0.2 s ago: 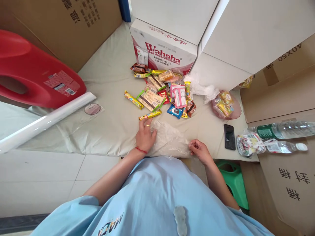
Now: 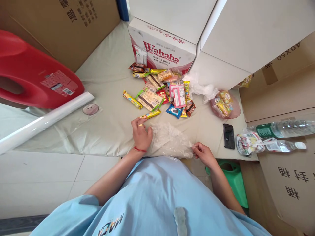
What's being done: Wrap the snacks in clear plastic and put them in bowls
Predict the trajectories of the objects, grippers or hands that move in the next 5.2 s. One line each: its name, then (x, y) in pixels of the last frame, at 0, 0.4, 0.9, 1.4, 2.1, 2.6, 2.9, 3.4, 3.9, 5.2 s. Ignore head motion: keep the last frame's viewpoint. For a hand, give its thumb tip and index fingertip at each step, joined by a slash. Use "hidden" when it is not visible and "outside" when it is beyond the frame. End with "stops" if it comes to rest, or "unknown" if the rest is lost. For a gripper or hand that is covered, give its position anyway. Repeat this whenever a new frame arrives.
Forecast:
clear plastic sheet: (170, 140) (175, 140) (177, 139) (177, 140) (170, 141) (170, 142) (170, 142) (173, 146) (176, 145) (188, 133)
green-edged cracker packet: (150, 100) (150, 100) (150, 100) (150, 100) (150, 100) (151, 97) (151, 96) (175, 135) (179, 136) (182, 133)
left hand: (149, 127)/(147, 120) (162, 138)/(165, 137) (168, 137)/(168, 126) (170, 140)/(166, 125) (158, 140)/(160, 128) (158, 141)/(160, 130) (158, 141)/(159, 129) (158, 139)/(158, 128) (151, 153)/(163, 147) (180, 141)/(186, 136)
right hand: (192, 147)/(193, 148) (187, 134)/(185, 126) (194, 141)/(190, 138) (196, 113)/(193, 107) (160, 103)/(160, 103) (155, 105)/(157, 95) (157, 104)/(157, 96) (181, 141)/(176, 132) (192, 144)/(189, 137) (195, 120)/(196, 119)

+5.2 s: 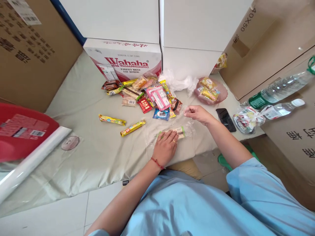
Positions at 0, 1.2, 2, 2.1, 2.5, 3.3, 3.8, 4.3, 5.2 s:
clear plastic sheet: (181, 131) (172, 132) (165, 135) (164, 137) (163, 136) (177, 134) (164, 135) (164, 134) (221, 85)
green-edged cracker packet: (175, 133) (172, 134) (165, 136) (164, 138) (165, 137) (172, 134) (164, 136) (164, 134) (221, 85)
left hand: (176, 142)/(181, 135) (171, 145)/(175, 134) (169, 145)/(175, 138) (160, 149)/(167, 145) (159, 138)/(154, 135) (175, 147)/(176, 134) (175, 148)/(178, 142) (159, 144)/(164, 141) (138, 158)/(140, 154)
right hand: (183, 115)/(185, 114) (164, 118)/(161, 111) (180, 142)/(178, 143) (177, 142)/(177, 143) (175, 142)/(175, 143) (184, 130)/(187, 130) (168, 130)/(168, 133) (165, 144)/(163, 135) (229, 78)/(225, 77)

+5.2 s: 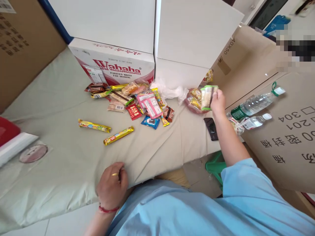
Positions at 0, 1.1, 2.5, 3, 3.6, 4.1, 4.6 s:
clear plastic sheet: (208, 98) hidden (203, 104) stops
green-edged cracker packet: (208, 98) hidden (203, 104) stops
left hand: (122, 170)/(125, 165) (125, 170)/(130, 165) (128, 150)/(123, 150) (137, 147)/(134, 150) (135, 155)/(136, 150) (142, 153)/(139, 152) (144, 153)/(142, 154)
right hand: (215, 92)/(212, 91) (199, 87)/(199, 88) (163, 146)/(166, 146) (158, 155)/(160, 154) (156, 135)/(160, 137) (159, 147)/(159, 146) (162, 142)/(162, 127)

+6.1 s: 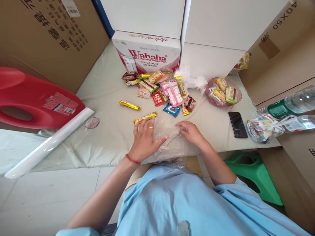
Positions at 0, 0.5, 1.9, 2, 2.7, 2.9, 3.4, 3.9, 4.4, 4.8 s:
clear plastic sheet: (170, 141) (176, 137) (176, 137) (175, 137) (174, 136) (175, 136) (175, 137) (175, 143) (175, 144) (171, 142)
pink snack packet: (174, 94) (174, 94) (173, 93) (173, 92) (168, 89) (167, 90) (171, 105) (170, 129) (170, 131) (174, 129)
left hand: (163, 136)/(157, 120) (154, 125)/(145, 119) (161, 139)/(162, 126) (161, 138)/(162, 127) (160, 138)/(161, 128) (161, 138)/(161, 127) (161, 138)/(161, 126) (161, 139)/(160, 126) (161, 139)/(160, 125) (145, 158)/(157, 143)
right hand: (180, 130)/(175, 127) (194, 122)/(194, 118) (170, 101)/(180, 95) (171, 101)/(180, 94) (174, 95)/(167, 82) (174, 94)/(167, 83) (176, 114)/(170, 102) (175, 137)/(169, 122) (177, 136)/(168, 124) (190, 153)/(186, 141)

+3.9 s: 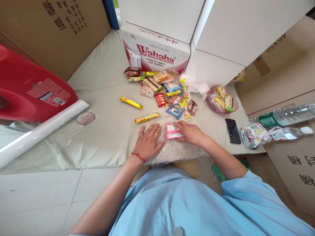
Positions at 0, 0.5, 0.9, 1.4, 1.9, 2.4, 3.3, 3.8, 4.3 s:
clear plastic sheet: (178, 146) (178, 146) (174, 144) (174, 134) (172, 129) (185, 129) (176, 127) (173, 131) (181, 129)
pink snack packet: (173, 131) (173, 133) (177, 131) (177, 131) (178, 129) (182, 128) (177, 129) (175, 132) (178, 128)
left hand: (164, 140)/(162, 127) (163, 140)/(162, 126) (146, 159)/(160, 144) (152, 132)/(152, 133) (183, 143)/(190, 136) (182, 135)/(183, 127) (179, 137)/(183, 131) (163, 127)/(157, 123) (185, 134)/(184, 134)
right hand: (178, 139)/(172, 124) (180, 138)/(171, 125) (192, 156)/(189, 144) (196, 130)/(193, 133) (188, 124)/(190, 128) (200, 126)/(199, 125) (182, 131)/(181, 133) (181, 137)/(172, 134) (182, 141)/(177, 141)

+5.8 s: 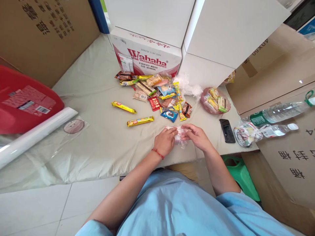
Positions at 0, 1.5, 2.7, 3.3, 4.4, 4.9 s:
clear plastic sheet: (181, 135) (169, 132) hidden (209, 93) stops
pink snack packet: (181, 135) (169, 132) hidden (209, 93) stops
crumpled clear plastic sheet: hidden hidden hidden hidden (192, 99) (189, 126)
left hand: (172, 136)/(180, 132) (163, 134)/(164, 128) (168, 132)/(164, 131) (151, 149)/(157, 143) (150, 147)/(155, 144) (185, 127)/(181, 130)
right hand: (186, 130)/(182, 125) (174, 136)/(169, 132) unknown

